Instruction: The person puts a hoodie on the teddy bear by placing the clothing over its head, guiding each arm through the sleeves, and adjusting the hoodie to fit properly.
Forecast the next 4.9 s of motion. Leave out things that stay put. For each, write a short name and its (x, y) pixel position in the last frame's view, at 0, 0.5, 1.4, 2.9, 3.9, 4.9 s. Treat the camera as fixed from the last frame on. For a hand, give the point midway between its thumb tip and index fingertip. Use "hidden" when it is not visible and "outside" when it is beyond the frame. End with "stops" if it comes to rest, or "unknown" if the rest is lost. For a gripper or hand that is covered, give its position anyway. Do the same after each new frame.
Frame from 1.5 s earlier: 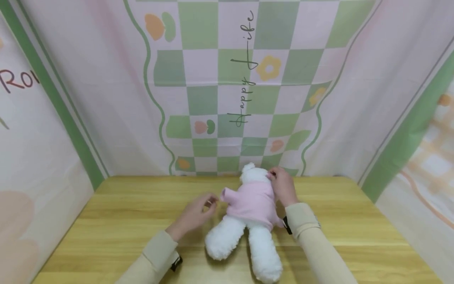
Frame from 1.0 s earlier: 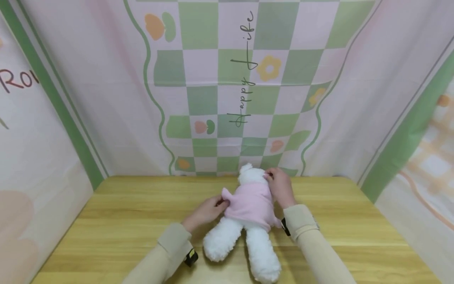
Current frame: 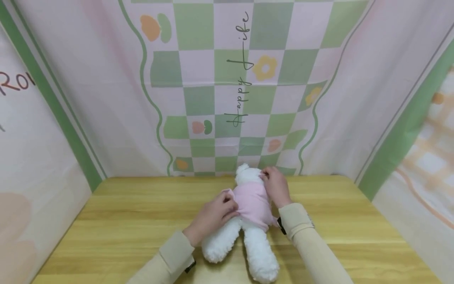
small pink hoodie: (250, 204) (246, 203) (243, 207) stops
left hand: (248, 213) (240, 195) (246, 194) (244, 194) (247, 194) (246, 206)
right hand: (270, 174) (265, 179) (261, 187) (262, 198) (264, 196) (263, 202)

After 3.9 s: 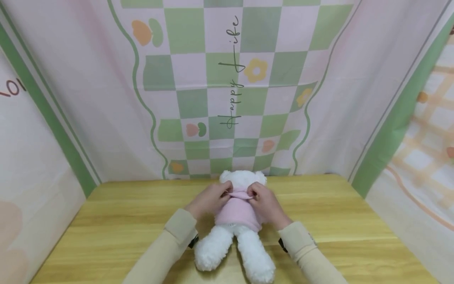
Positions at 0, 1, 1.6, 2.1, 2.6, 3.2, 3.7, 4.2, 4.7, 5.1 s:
white teddy bear: (237, 221) (235, 221) (234, 221) (235, 221) (234, 220) (232, 221) (232, 219) (231, 219) (228, 214) (231, 210)
small pink hoodie: (238, 209) (236, 209) (234, 208) (234, 208) (238, 209) (235, 208) (235, 207) (236, 207) (233, 201) (233, 197)
left hand: (241, 195) (241, 206) (233, 198) (231, 198) (248, 206) (244, 208) (241, 206) (239, 201) (238, 202) (236, 198)
right hand: (259, 196) (257, 202) (255, 221) (260, 220) (260, 203) (252, 227) (261, 214) (261, 214) (255, 208) (256, 199)

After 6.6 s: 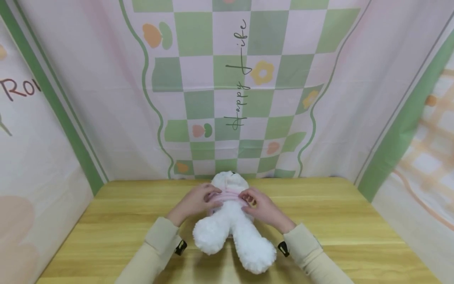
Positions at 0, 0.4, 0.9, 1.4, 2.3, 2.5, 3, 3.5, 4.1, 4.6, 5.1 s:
small pink hoodie: (229, 196) (229, 198) (231, 195) (229, 195) (228, 196) (229, 197) (231, 199) (234, 201) (231, 204) (235, 208) (236, 210)
left hand: (231, 197) (229, 201) (229, 200) (228, 199) (236, 201) (237, 201) (240, 209) (244, 207) (230, 191) (235, 196) (237, 196)
right hand: (250, 203) (255, 206) (256, 199) (249, 197) (246, 197) (247, 202) (251, 202) (252, 208) (249, 199) (250, 182) (247, 181)

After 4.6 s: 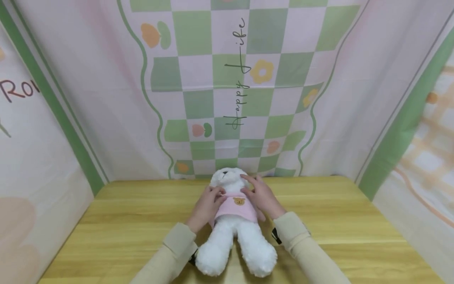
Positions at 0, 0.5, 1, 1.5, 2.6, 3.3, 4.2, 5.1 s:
small pink hoodie: (235, 207) (236, 210) (239, 210) (234, 205) (235, 205) (234, 203) (229, 200) (229, 202)
left hand: (235, 196) (237, 196) (241, 195) (229, 194) (225, 199) (217, 200) (222, 206) (220, 202)
right hand: (251, 181) (247, 180) (247, 178) (250, 177) (255, 178) (256, 178) (242, 203) (246, 205)

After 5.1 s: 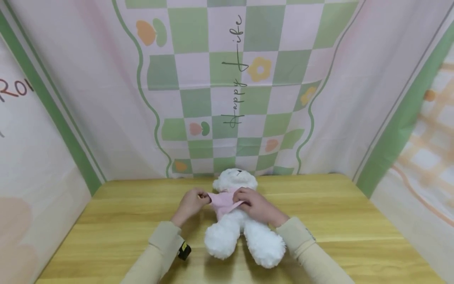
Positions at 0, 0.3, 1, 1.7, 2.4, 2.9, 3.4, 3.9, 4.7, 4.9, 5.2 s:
white teddy bear: (240, 214) (240, 212) (239, 213) (237, 213) (237, 214) (237, 212) (234, 212) (234, 214) (231, 215) stops
small pink hoodie: (227, 201) (228, 198) (227, 200) (225, 199) (227, 200) (230, 199) (235, 200) (240, 202) stops
left hand: (218, 201) (223, 200) (216, 196) (219, 203) (214, 196) (214, 195) (248, 201) (252, 211) (249, 212) stops
right hand: (244, 204) (244, 203) (243, 205) (240, 204) (242, 206) (252, 202) (250, 203) (275, 212) (264, 212) (263, 211) (263, 205)

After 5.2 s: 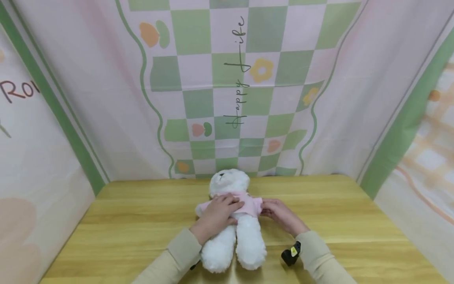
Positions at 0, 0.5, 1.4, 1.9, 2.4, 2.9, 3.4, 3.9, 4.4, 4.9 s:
left hand: (251, 212) (250, 213) (250, 216) (246, 211) (251, 211) (249, 209) (254, 213) (262, 214) stops

